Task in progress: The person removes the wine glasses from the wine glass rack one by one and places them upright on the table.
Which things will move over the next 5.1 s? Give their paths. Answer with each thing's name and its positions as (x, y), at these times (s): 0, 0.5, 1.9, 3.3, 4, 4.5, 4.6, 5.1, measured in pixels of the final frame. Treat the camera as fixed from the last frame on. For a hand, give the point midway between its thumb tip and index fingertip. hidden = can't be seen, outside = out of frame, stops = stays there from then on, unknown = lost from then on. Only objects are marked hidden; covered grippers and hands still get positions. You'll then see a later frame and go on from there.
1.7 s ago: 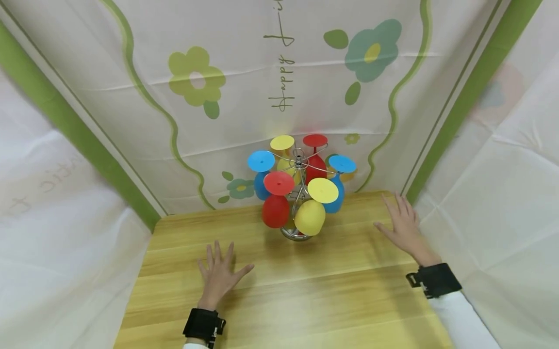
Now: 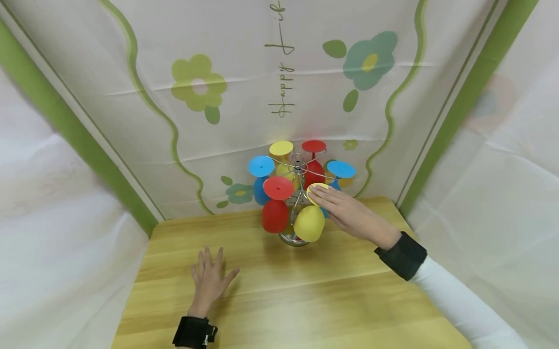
yellow plastic wine glass: (310, 220) (314, 219) (307, 222) (325, 220) (340, 236) (326, 249) (323, 249) (309, 249)
right hand: (319, 208) (323, 202) (308, 200) (332, 195) (342, 210) (344, 215) (344, 215) (337, 225)

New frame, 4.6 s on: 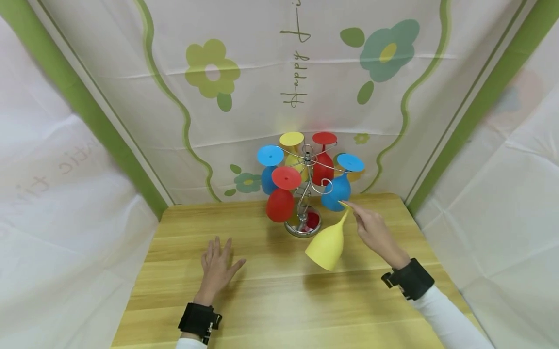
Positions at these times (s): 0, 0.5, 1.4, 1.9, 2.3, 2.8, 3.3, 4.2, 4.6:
yellow plastic wine glass: (328, 243) (314, 243) (274, 237) (266, 239) (256, 236) (213, 225) (206, 215) (202, 230) (202, 227)
left hand: (235, 252) (243, 252) (265, 243) (264, 240) (251, 235) (208, 222) (203, 210) (198, 226) (200, 226)
right hand: (351, 210) (343, 220) (300, 233) (290, 241) (295, 242) (313, 249) (318, 252) (317, 253) (328, 250)

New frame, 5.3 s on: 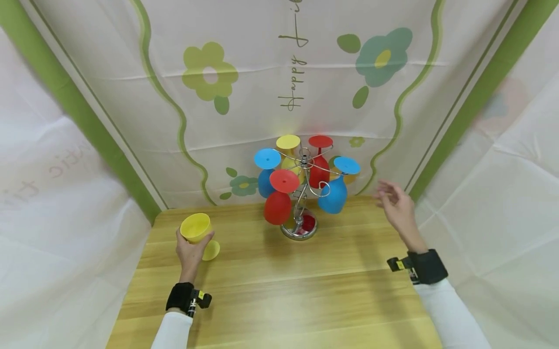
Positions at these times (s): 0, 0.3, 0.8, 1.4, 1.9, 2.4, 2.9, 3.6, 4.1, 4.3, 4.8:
right hand: (381, 188) (366, 163) (306, 167) (283, 187) (282, 191) (283, 190) (283, 190) (281, 191) (279, 192) stops

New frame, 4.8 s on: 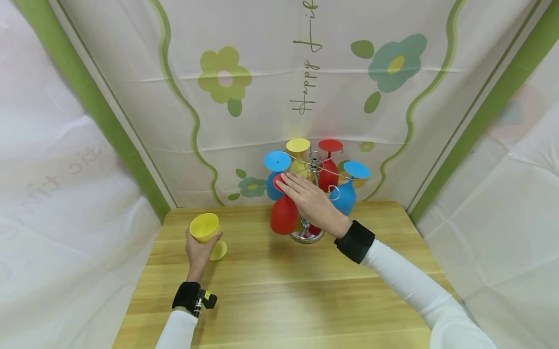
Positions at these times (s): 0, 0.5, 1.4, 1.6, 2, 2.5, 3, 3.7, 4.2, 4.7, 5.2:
red plastic wine glass: (284, 211) (283, 210) (283, 209) (282, 209) (284, 209) (289, 209) (296, 210) (303, 218) (305, 221) (304, 224) (307, 232)

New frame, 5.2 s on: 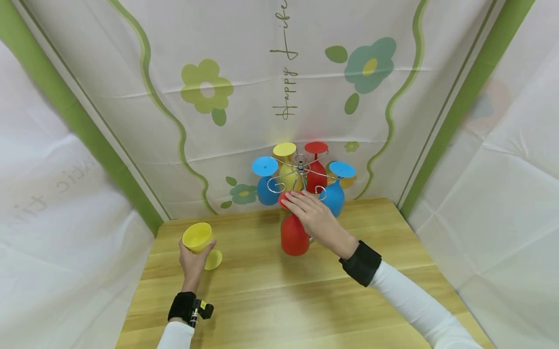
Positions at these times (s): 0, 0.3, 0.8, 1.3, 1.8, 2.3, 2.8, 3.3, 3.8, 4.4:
red plastic wine glass: (294, 233) (294, 242) (287, 256) (287, 259) (291, 251) (291, 242) (282, 229) (274, 239) (269, 239) (228, 247)
left hand: (199, 240) (199, 240) (199, 240) (199, 239) (198, 239) (187, 231) (257, 232) (276, 240) (271, 240) (229, 249)
right hand: (290, 212) (289, 222) (300, 224) (311, 226) (317, 234) (316, 239) (300, 235) (292, 245) (288, 247) (295, 249)

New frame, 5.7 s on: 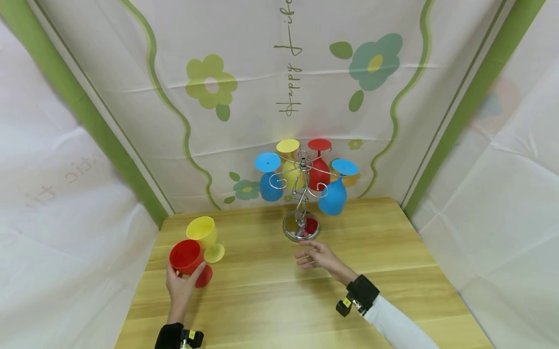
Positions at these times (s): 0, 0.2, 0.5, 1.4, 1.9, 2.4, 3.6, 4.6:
right hand: (303, 249) (307, 248) (321, 239) (360, 170) (344, 171) (345, 171) (342, 177) (329, 177)

